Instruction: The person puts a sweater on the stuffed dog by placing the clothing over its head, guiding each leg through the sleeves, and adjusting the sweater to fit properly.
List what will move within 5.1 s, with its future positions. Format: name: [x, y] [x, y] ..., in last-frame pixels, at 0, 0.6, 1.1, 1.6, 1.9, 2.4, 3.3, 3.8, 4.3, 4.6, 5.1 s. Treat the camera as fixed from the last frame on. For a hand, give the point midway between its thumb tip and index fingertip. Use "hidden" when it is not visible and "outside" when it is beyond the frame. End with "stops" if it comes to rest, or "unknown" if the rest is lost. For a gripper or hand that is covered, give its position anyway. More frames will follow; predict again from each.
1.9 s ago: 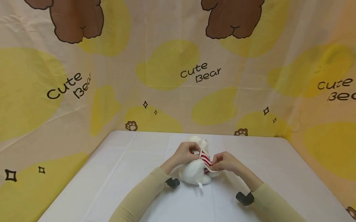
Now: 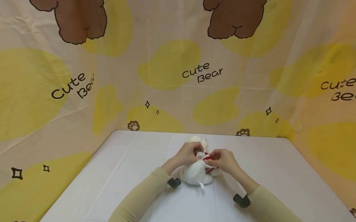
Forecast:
white stuffed dog: [198, 163] [197, 162] [197, 162] [197, 162] [196, 162] [196, 162] [196, 161] [197, 161] [197, 161] [200, 160] [207, 144]
left hand: [200, 156] [197, 152] [194, 152] [196, 154] [196, 155] [194, 152] [193, 149] [196, 150] [193, 148] [195, 151] [197, 147]
right hand: [205, 161] [210, 166] [211, 168] [206, 165] [205, 164] [206, 165] [201, 162] [212, 155] [205, 160] [205, 161] [210, 149]

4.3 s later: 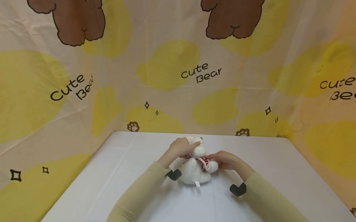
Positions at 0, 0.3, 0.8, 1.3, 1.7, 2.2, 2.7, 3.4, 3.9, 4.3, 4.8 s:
white stuffed dog: [196, 161] [199, 161] [206, 144] [207, 148] [204, 156] [202, 157] [203, 158] [201, 159] [199, 154] stops
red and white striped sweater: [204, 162] [205, 165] [206, 157] [206, 161] [207, 168] [210, 167] [210, 167] [209, 166] [204, 159] stops
left hand: [193, 148] [194, 151] [196, 147] [196, 151] [193, 157] [186, 150] [200, 143] [196, 142] [187, 134] [189, 131] [196, 135]
right hand: [204, 160] [204, 162] [209, 149] [213, 152] [212, 161] [214, 156] [205, 144] [209, 149] [213, 156] [214, 153] [217, 155]

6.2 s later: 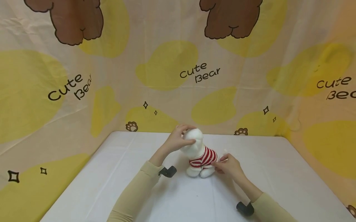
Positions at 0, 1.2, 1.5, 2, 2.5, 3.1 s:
right hand: [215, 163] [209, 152] [212, 154] [205, 151] [201, 150] unknown

